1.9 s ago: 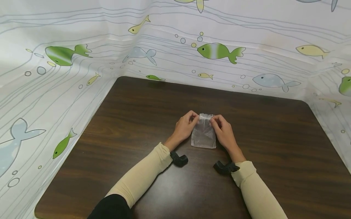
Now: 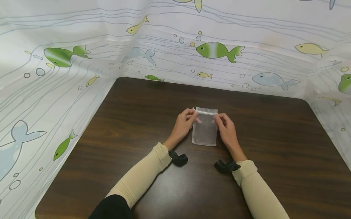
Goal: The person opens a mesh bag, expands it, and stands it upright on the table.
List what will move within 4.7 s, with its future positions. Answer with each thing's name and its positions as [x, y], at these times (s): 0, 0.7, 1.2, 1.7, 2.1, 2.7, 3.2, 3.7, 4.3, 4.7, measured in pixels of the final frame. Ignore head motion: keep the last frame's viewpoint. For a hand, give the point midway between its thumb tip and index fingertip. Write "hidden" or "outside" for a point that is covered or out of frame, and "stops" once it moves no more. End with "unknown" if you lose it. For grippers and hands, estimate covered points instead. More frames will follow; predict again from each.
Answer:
white sheer mesh drawstring bag: [205, 127] [208, 133] [206, 146] [204, 148] [207, 149] [201, 146] [200, 150] [205, 150] [205, 148] [202, 145]
left hand: [196, 114] [196, 117] [198, 129] [194, 129] [195, 135] [193, 128] [194, 130] [197, 130] [194, 130] [195, 126]
right hand: [213, 118] [213, 119] [213, 132] [212, 133] [212, 132] [210, 133] [209, 134] [210, 135] [212, 133] [211, 132]

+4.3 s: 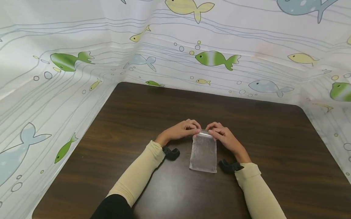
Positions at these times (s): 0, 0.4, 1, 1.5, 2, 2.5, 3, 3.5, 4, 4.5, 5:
white sheer mesh drawstring bag: [204, 151] [201, 149] [199, 151] [202, 150] [207, 135] [212, 121] [205, 117] [205, 119] [203, 116] [210, 118] [209, 118]
left hand: [193, 134] [194, 130] [194, 132] [193, 132] [196, 119] [197, 124] [196, 121] [197, 122] [197, 122] [196, 122] [200, 124]
right hand: [210, 137] [210, 136] [211, 137] [209, 136] [218, 123] [230, 115] [205, 125] [203, 130] [208, 120] stops

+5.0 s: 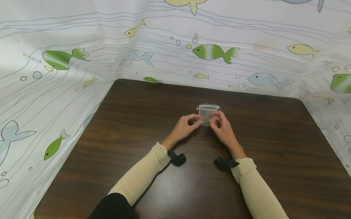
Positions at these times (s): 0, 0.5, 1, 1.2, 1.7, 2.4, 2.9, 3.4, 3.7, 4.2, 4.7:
left hand: [199, 121] [196, 118] [193, 116] stops

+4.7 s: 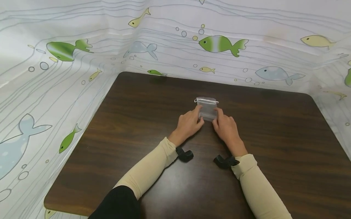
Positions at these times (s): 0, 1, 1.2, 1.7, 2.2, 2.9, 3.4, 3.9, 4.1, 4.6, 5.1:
left hand: [199, 111] [197, 110] [197, 110] [195, 109] [197, 110] [192, 109] [195, 111] [197, 108] [196, 109] [196, 111] [193, 109]

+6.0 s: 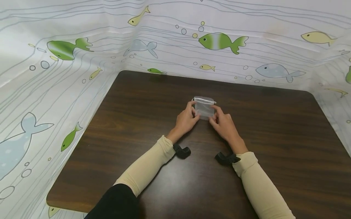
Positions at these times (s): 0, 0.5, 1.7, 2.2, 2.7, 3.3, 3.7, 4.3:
white sheer mesh drawstring bag: [204, 108] [206, 108] [207, 110] [210, 110] [216, 124] [212, 127] [218, 119] [214, 110]
left hand: [196, 107] [194, 107] [197, 98] [199, 100] [207, 109] [206, 109] [203, 103] [202, 114]
right hand: [209, 111] [211, 112] [213, 114] [218, 108] [229, 104] [224, 112] [227, 108] [226, 109]

